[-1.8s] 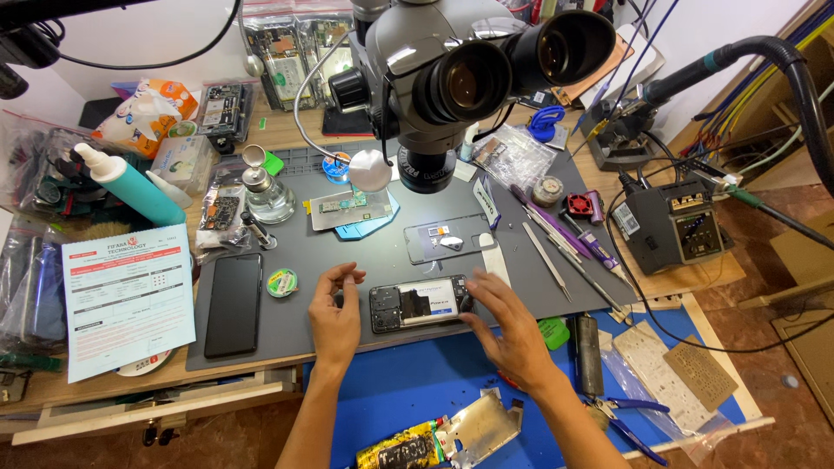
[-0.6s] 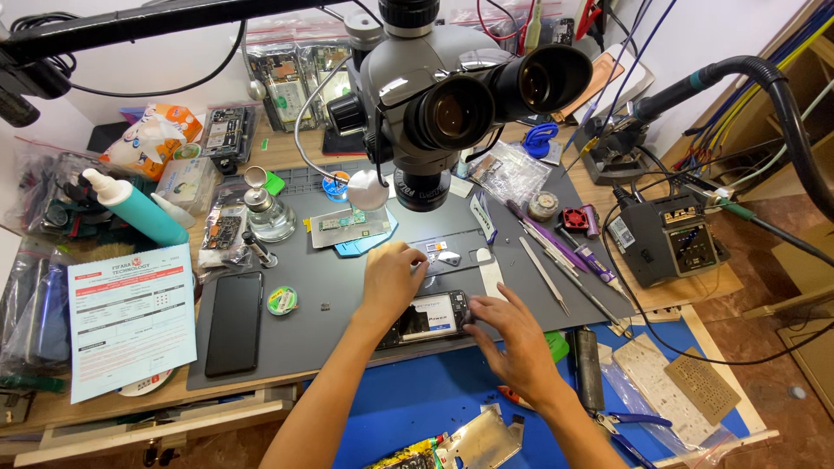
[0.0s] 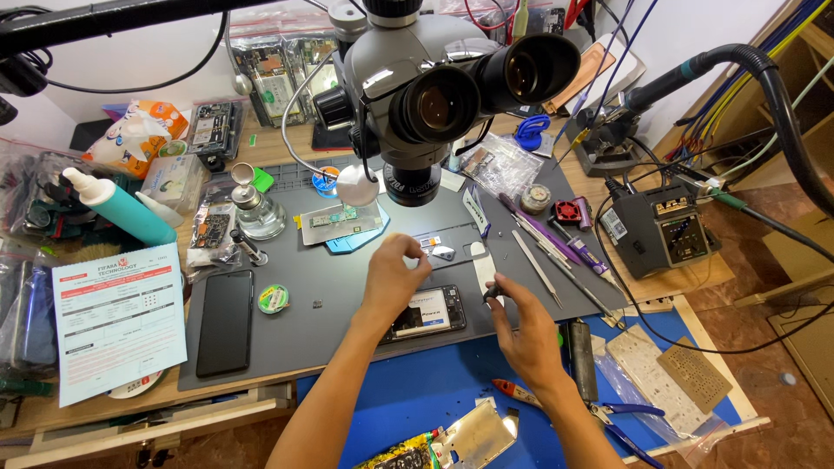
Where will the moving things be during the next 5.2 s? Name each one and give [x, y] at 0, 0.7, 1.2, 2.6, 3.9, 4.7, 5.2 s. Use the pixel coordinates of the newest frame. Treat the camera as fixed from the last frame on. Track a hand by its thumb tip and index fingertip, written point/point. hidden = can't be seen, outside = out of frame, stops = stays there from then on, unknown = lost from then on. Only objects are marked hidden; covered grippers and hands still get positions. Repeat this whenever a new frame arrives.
dark grey precision screwdriver: [493, 294] [425, 310] [408, 321] [439, 290] hidden hidden [389, 265]
left hand: [423, 260]/[421, 260] [385, 333]/[379, 319] [381, 337]/[373, 322] [369, 345]/[373, 305] [373, 345]/[373, 322] [368, 344]/[371, 324] [360, 345]/[360, 295]
right hand: [493, 307]/[500, 275] [425, 326]/[451, 283] [408, 337]/[432, 301] [439, 303]/[458, 263] [384, 320]/[364, 286] [380, 320]/[360, 286] [399, 276]/[380, 251]

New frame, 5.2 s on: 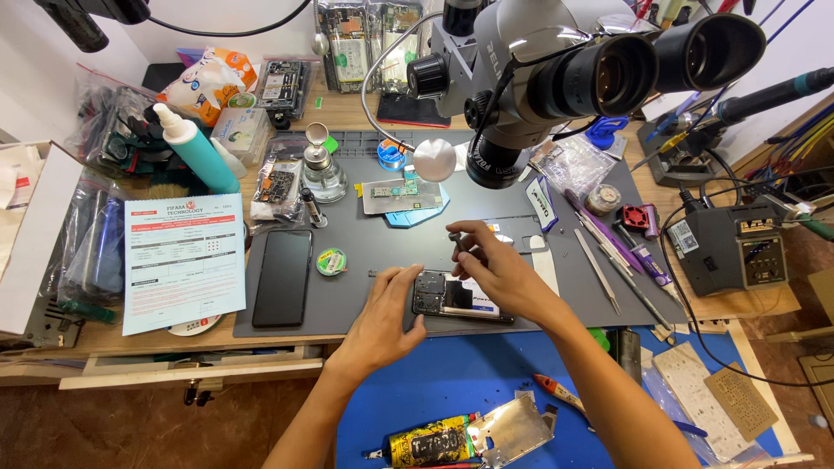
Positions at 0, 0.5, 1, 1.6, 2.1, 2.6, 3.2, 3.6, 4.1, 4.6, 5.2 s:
dark grey precision screwdriver: [459, 244] [450, 271] [433, 275] [432, 280] [435, 285] [437, 285] [436, 285] [454, 288] [609, 286] [587, 269] [523, 227]
small black camera lens cover: [503, 241] [503, 241] [503, 241] [503, 241] [503, 241] [503, 241] [503, 241] [503, 241] [503, 240] [439, 244] [428, 249]
left hand: [413, 319]/[420, 270] [423, 327]/[418, 270] [423, 328]/[420, 272] [424, 325]/[421, 272] [424, 327]/[422, 272] [424, 324]/[423, 275] [413, 319]/[423, 276] [412, 272]/[421, 244] [495, 249]/[508, 232] [433, 256]/[446, 225] [422, 255]/[429, 242]
right hand: [468, 256]/[450, 229] [456, 269]/[458, 248] [439, 277]/[438, 256] [439, 283]/[441, 264] [441, 288]/[429, 270] [441, 290]/[435, 268] [433, 295]/[436, 266] [438, 289]/[445, 266] [611, 289]/[647, 273] [583, 275]/[621, 256] [523, 232]/[545, 215]

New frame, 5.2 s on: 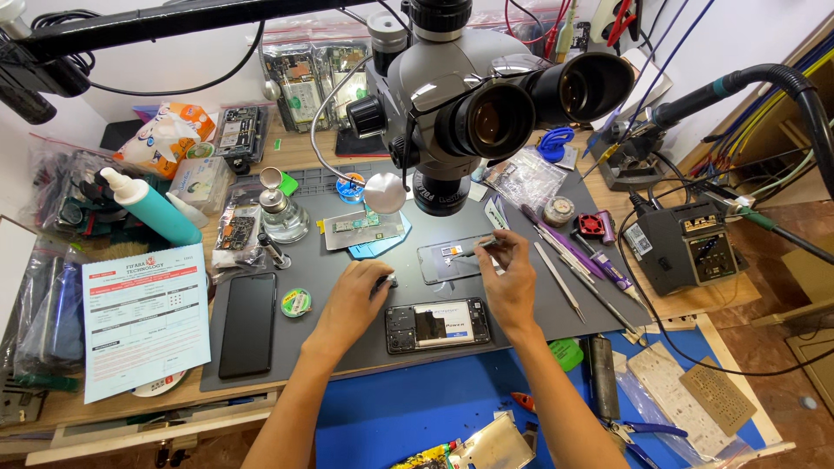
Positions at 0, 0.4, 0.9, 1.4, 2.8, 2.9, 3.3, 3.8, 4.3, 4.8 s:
dark grey precision screwdriver: [480, 248] [482, 259] [459, 270] [456, 270] [431, 301] [424, 303] [406, 318] [400, 326] stops
left hand: [386, 284]/[392, 271] [427, 285]/[426, 273] [418, 291]/[416, 283] [415, 289]/[415, 279] [401, 318]/[402, 315] [399, 321]/[398, 317] [370, 326]/[374, 306] [355, 319]/[365, 304] stops
right hand: [480, 252]/[499, 233] [484, 263]/[508, 244] [458, 274]/[481, 252] [456, 270]/[480, 249] [437, 308]/[456, 280] [431, 311]/[450, 279] [408, 335]/[413, 299] [404, 337]/[402, 306] [402, 340]/[397, 311] [395, 348]/[384, 325]

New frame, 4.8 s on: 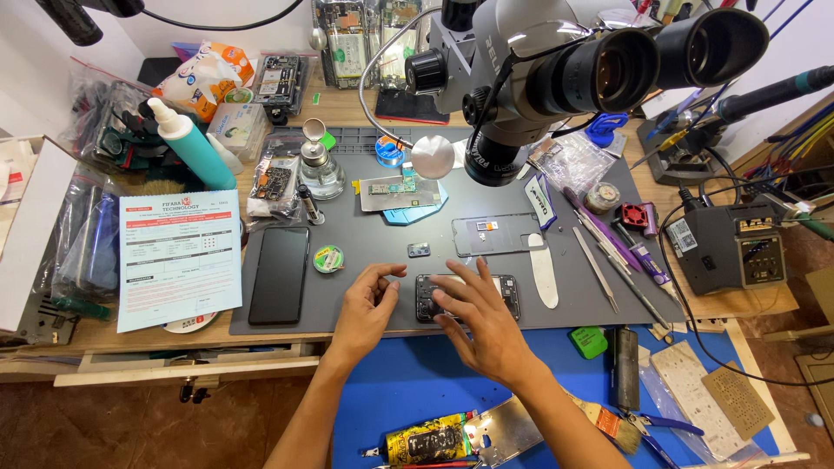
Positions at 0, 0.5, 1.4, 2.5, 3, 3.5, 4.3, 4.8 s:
dark grey precision screwdriver: [438, 297] [439, 297] [463, 305] [583, 287] [577, 283] [456, 280] [441, 282] [440, 282]
left hand: [394, 283]/[406, 269] [393, 282]/[406, 268] [467, 234]/[466, 235] [443, 234]/[442, 239] [440, 242]/[437, 242] [413, 304]/[402, 292] [411, 305]/[397, 293] [415, 314]/[404, 287]
right hand: [432, 313]/[427, 288] [443, 311]/[431, 286] [463, 315]/[469, 298] [574, 299]/[611, 278] [570, 294]/[609, 273] [456, 293]/[480, 262] [443, 297]/[469, 261] [440, 296]/[461, 260]

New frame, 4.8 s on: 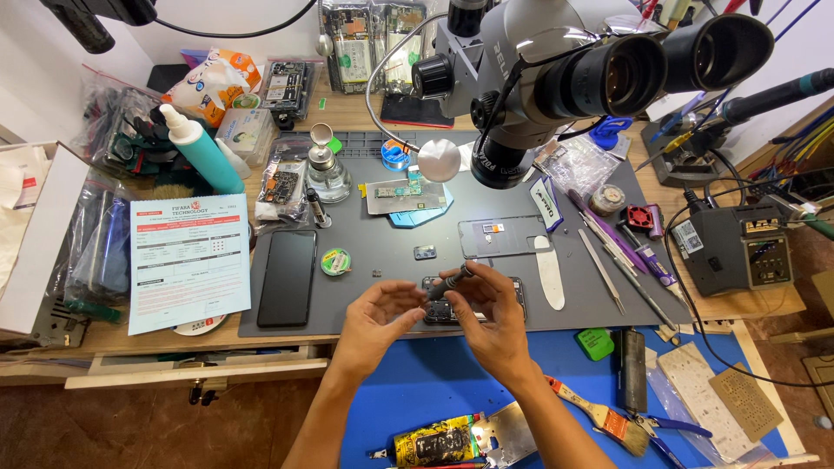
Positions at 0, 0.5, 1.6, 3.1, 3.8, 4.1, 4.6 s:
dark grey precision screwdriver: [450, 283] [472, 288] [460, 299] [559, 280] [563, 278] [574, 268] [515, 268]
left hand: [424, 315]/[412, 288] [390, 273]/[399, 271] [392, 277]/[399, 271] [483, 240]/[478, 243] [483, 240]/[475, 247] [486, 254]/[481, 249] [463, 284]/[452, 270]
right hand: [449, 297]/[470, 261] [472, 304]/[481, 272] [455, 315]/[450, 287] [554, 294]/[574, 269] [555, 293]/[572, 266] [565, 282]/[599, 257] [515, 282]/[556, 248]

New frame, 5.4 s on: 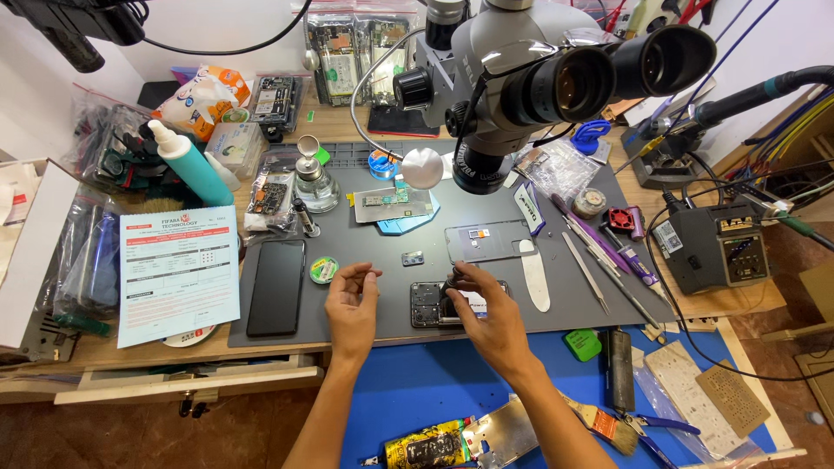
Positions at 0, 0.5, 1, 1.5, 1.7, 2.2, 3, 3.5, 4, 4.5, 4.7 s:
dark grey precision screwdriver: [452, 280] [440, 291] [447, 288] [445, 289] [448, 286] [478, 278] [505, 283] [504, 282] [475, 323] stops
small black camera lens cover: [413, 258] [413, 258] [413, 257] [413, 265] [415, 277] [423, 296] [420, 307] [423, 310] [422, 308] [422, 306] [404, 297]
left hand: [372, 275]/[370, 267] [371, 276]/[371, 267] [407, 268]/[409, 243] [407, 273]/[412, 242] [409, 286]/[414, 254] [417, 320]/[422, 282] [417, 317]/[424, 294] [426, 318]/[430, 303] [426, 318]/[430, 300] [425, 316]/[430, 293] [405, 307]/[408, 280]
right hand: [449, 294]/[457, 262] [439, 297]/[434, 271] [450, 296]/[442, 268] [443, 295]/[442, 271] [442, 294]/[445, 270] [481, 288]/[498, 258] [506, 292]/[518, 259] [508, 293]/[516, 259] [456, 316]/[449, 296] [462, 315]/[456, 304] [466, 313]/[460, 301]

